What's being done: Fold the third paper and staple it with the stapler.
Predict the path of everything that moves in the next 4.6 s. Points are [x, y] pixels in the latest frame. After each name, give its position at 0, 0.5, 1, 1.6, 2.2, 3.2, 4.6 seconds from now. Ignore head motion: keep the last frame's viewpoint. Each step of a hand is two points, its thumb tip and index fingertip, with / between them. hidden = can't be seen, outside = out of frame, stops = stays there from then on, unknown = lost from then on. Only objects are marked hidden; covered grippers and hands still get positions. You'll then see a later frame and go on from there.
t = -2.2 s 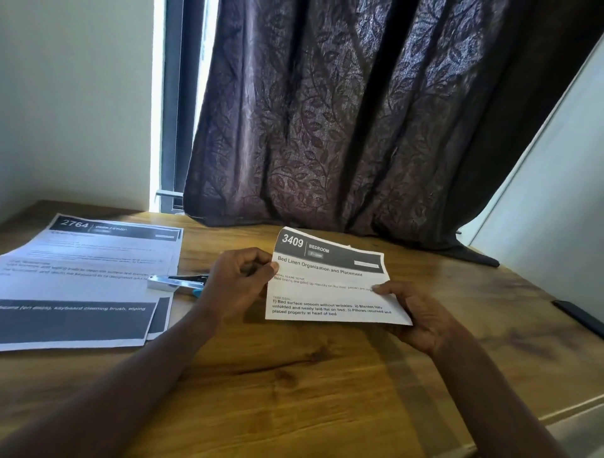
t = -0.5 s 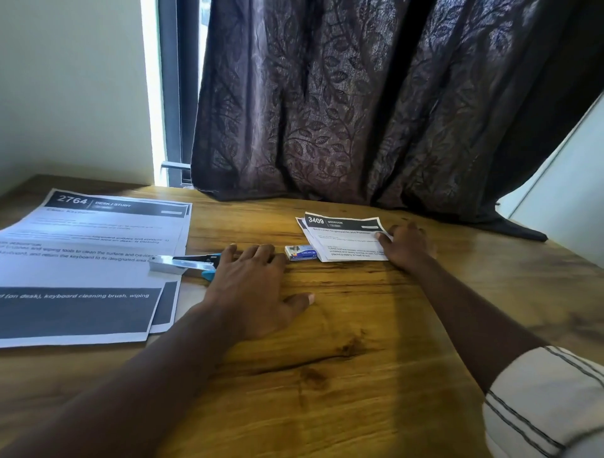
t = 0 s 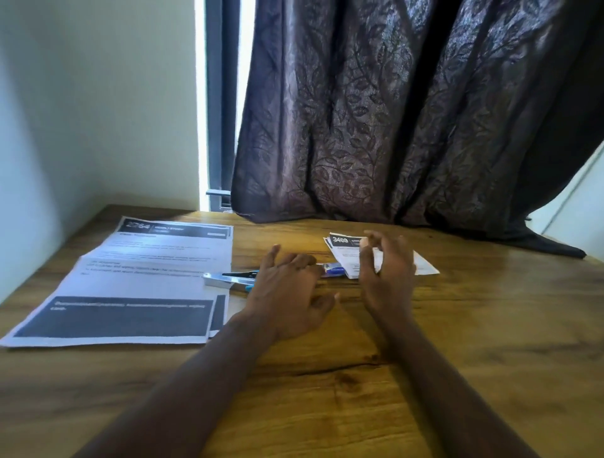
printed paper numbered 2764: [146, 276] [146, 276] [159, 275] [130, 264] [190, 205] [208, 292] [215, 339]
silver and blue stapler: [231, 280] [224, 280] [247, 274] [248, 274] [255, 277] stops
left hand: [342, 294]/[327, 267] [149, 252]/[118, 239] [141, 267]/[115, 236] [111, 225]/[96, 204] [145, 232]/[147, 211] [172, 260]/[172, 227] [184, 286]/[195, 284]
right hand: [367, 240]/[366, 234] [209, 283]/[220, 265] [238, 274]/[242, 261] [238, 272]/[243, 257] [316, 218]/[274, 220] [257, 262]/[265, 227] [266, 302]/[254, 295]

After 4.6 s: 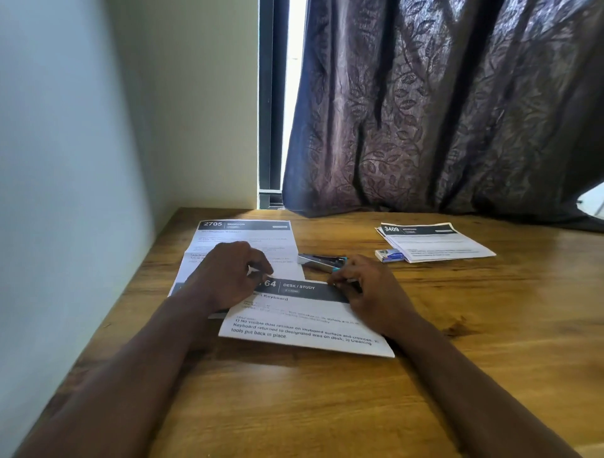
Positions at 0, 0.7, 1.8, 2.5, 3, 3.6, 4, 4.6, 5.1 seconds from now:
printed paper numbered 2764: [304, 314] [314, 316] [313, 322] [313, 322] [316, 323] [316, 323] [319, 316] [339, 319] [348, 323]
left hand: [265, 271]/[274, 269] [345, 318]/[315, 283] [362, 341]/[327, 290] [366, 348]/[329, 289] [372, 355]/[321, 285] [374, 355]/[319, 290] [290, 255]/[277, 239] [306, 274]/[316, 261] [309, 275]/[319, 265]
right hand: [338, 283]/[326, 278] [332, 289]/[324, 281] [337, 280]/[337, 269] [338, 281]/[338, 276] [341, 279]/[341, 271] [342, 281]/[342, 272] [358, 265]/[346, 267] [327, 271]/[322, 260] [325, 277]/[319, 276]

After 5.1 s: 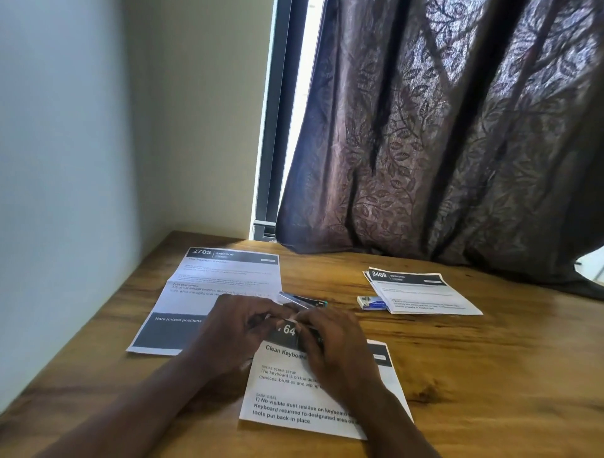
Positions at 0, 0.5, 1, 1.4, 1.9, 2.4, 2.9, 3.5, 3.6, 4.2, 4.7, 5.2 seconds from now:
printed paper numbered 2764: [313, 378] [313, 374] [314, 376] [313, 377] [318, 376] [321, 376] [320, 377] [320, 377] [319, 376] [329, 366] [348, 344] [395, 286]
silver and blue stapler: [303, 301] [303, 301] [307, 301] [275, 263] [242, 312] [246, 320] [250, 323] [253, 322] [252, 322] [236, 316] [231, 318] [231, 318]
left hand: [280, 320]/[292, 311] [283, 306]/[287, 295] [307, 308]/[314, 296] [279, 274]/[283, 269] [254, 320]/[258, 308] [254, 326]/[261, 316] [259, 330]/[265, 318] [260, 324]/[264, 323] [260, 324]/[263, 321] [242, 319]/[245, 296] [301, 318]/[302, 275] [347, 285]/[338, 263]
right hand: [296, 324]/[292, 321] [296, 325]/[290, 309] [299, 326]/[295, 319] [298, 326]/[293, 312] [305, 321]/[301, 314] [304, 322]/[300, 314] [302, 323]/[301, 319] [301, 324]/[299, 319] [301, 325]/[299, 319] [326, 312]/[322, 308] [359, 292]/[368, 270] [442, 314]/[444, 309]

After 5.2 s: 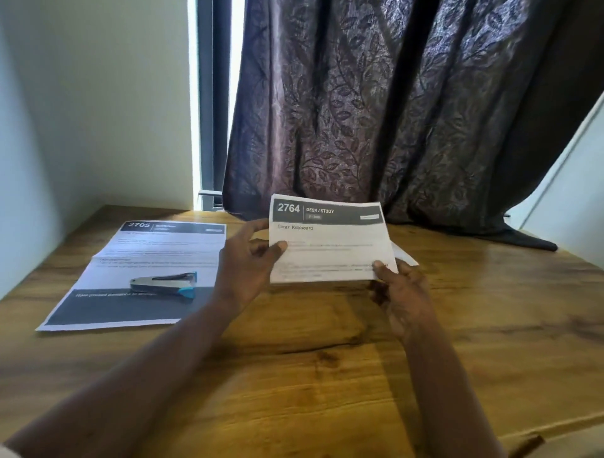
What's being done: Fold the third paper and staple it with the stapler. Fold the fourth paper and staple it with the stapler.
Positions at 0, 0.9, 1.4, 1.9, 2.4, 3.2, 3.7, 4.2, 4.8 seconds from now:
printed paper numbered 2764: [329, 241] [363, 250] stops
printed paper numbered 2705: [151, 266] [151, 266] [151, 266] [151, 266] [151, 266] [137, 264] [137, 261] [165, 221] [164, 260]
silver and blue stapler: [164, 285] [164, 285] [164, 285] [164, 285] [192, 272] [250, 253] stops
left hand: [283, 243]/[274, 223] [291, 276]/[276, 249] [291, 277]/[278, 249] [184, 223]/[169, 210] [148, 261]/[136, 239] [148, 259]/[138, 239] [145, 255]/[147, 250] [151, 225]/[154, 221] [141, 222]/[126, 193]
right hand: [374, 264]/[376, 260] [400, 254]/[406, 255] [380, 244]/[394, 231] [194, 275]/[203, 252] [195, 276]/[197, 261] [198, 261]/[214, 243] [210, 243]/[211, 241] [264, 206]/[243, 217] [224, 251]/[238, 218]

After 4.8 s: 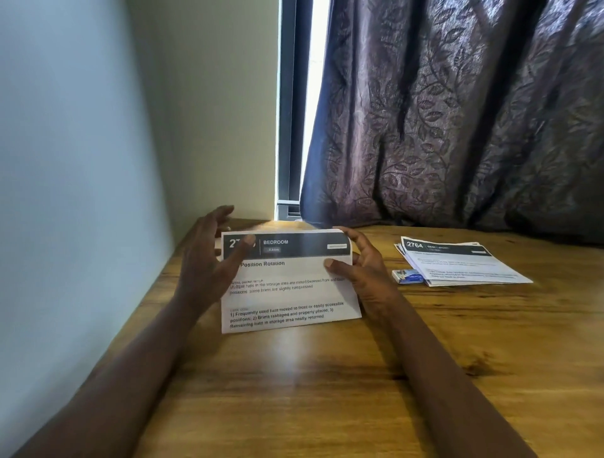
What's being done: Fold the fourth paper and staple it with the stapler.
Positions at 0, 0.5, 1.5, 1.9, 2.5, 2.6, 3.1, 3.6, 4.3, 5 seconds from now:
printed paper numbered 2705: [289, 280] [289, 300] [290, 310] [291, 310] [288, 310] [287, 311] [288, 311] [320, 303] [366, 328] [374, 329]
left hand: [250, 238]/[234, 210] [256, 266]/[259, 254] [322, 319]/[294, 269] [314, 314]/[295, 278] [341, 343]/[292, 280] [346, 343]/[290, 279] [302, 323]/[261, 274] [275, 266]/[273, 235] [326, 285]/[335, 263] [346, 271]/[357, 260]
right hand: [322, 265]/[335, 231] [327, 262]/[322, 251] [321, 282]/[314, 269] [322, 280]/[317, 270] [326, 282]/[321, 265] [325, 281]/[321, 265] [326, 287]/[319, 264] [375, 268]/[369, 256] [350, 287]/[350, 277] [352, 287]/[343, 274]

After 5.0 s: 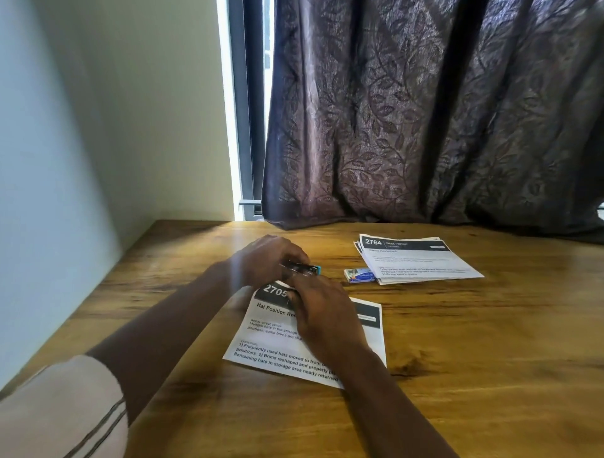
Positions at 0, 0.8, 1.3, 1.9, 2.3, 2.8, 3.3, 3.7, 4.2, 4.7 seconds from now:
printed paper numbered 2705: [302, 334] [302, 341] [303, 342] [303, 342] [304, 340] [303, 341] [303, 343] [303, 339] [301, 339] [328, 302]
silver and blue stapler: [299, 268] [218, 294] [219, 305] [223, 301] [227, 300] [224, 303] [220, 305] [191, 284] [184, 313] [184, 313]
left hand: [295, 272]/[308, 261] [227, 303]/[235, 290] [228, 307]/[240, 296] [236, 304]/[241, 297] [242, 298]/[247, 292] [244, 299]/[248, 292] [243, 300]/[244, 295] [214, 282]/[219, 269] [231, 287]/[232, 272] [266, 286]/[270, 283]
right hand: [291, 291]/[285, 276] [274, 293]/[271, 287] [273, 296]/[272, 289] [268, 297]/[268, 292] [267, 297]/[268, 291] [254, 310]/[267, 290] [256, 312]/[261, 288] [262, 303]/[265, 282] [266, 294]/[268, 280] [351, 267]/[391, 233]

